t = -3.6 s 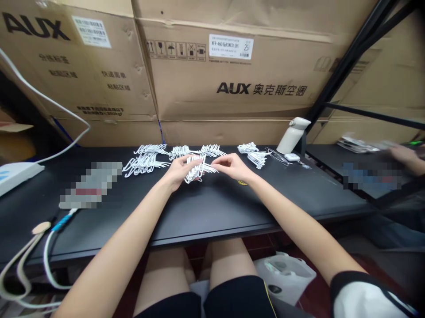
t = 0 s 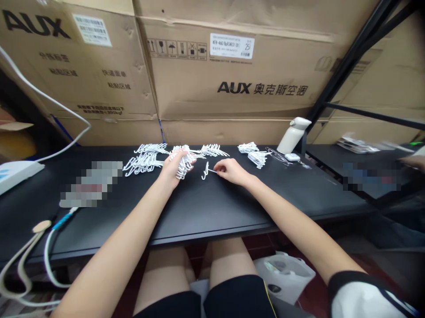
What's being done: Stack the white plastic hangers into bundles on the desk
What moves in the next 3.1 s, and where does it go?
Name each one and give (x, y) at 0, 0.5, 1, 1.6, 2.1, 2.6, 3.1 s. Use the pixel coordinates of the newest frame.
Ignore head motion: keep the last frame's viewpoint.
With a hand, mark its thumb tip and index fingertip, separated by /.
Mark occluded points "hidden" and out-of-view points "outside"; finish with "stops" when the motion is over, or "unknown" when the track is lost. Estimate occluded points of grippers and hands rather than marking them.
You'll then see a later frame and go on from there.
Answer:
bundle of white plastic hangers: (185, 163) (190, 167) (192, 169) (186, 166) (187, 166) (190, 167) (192, 169)
single white plastic hanger: (207, 170) (212, 169) (213, 174) (213, 169) (216, 165) (213, 160) (210, 163)
left hand: (189, 153)/(188, 151) (199, 157)/(197, 152) (205, 159)/(202, 155) (195, 154)/(193, 153) (198, 155)/(195, 154) (203, 156)/(200, 153) (206, 159)/(203, 155)
right hand: (219, 172)/(214, 173) (219, 164)/(212, 163) (202, 176)/(200, 175) (223, 164)/(217, 162) (219, 165)/(219, 166) (215, 161)/(217, 163) (211, 168)/(210, 169)

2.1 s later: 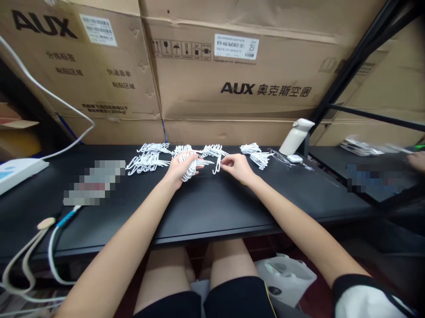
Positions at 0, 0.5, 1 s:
left hand: (200, 155)/(197, 154) (206, 156)/(203, 153) (209, 159)/(206, 155)
right hand: (222, 166)/(221, 166) (217, 161)/(219, 163) (214, 168)/(212, 169)

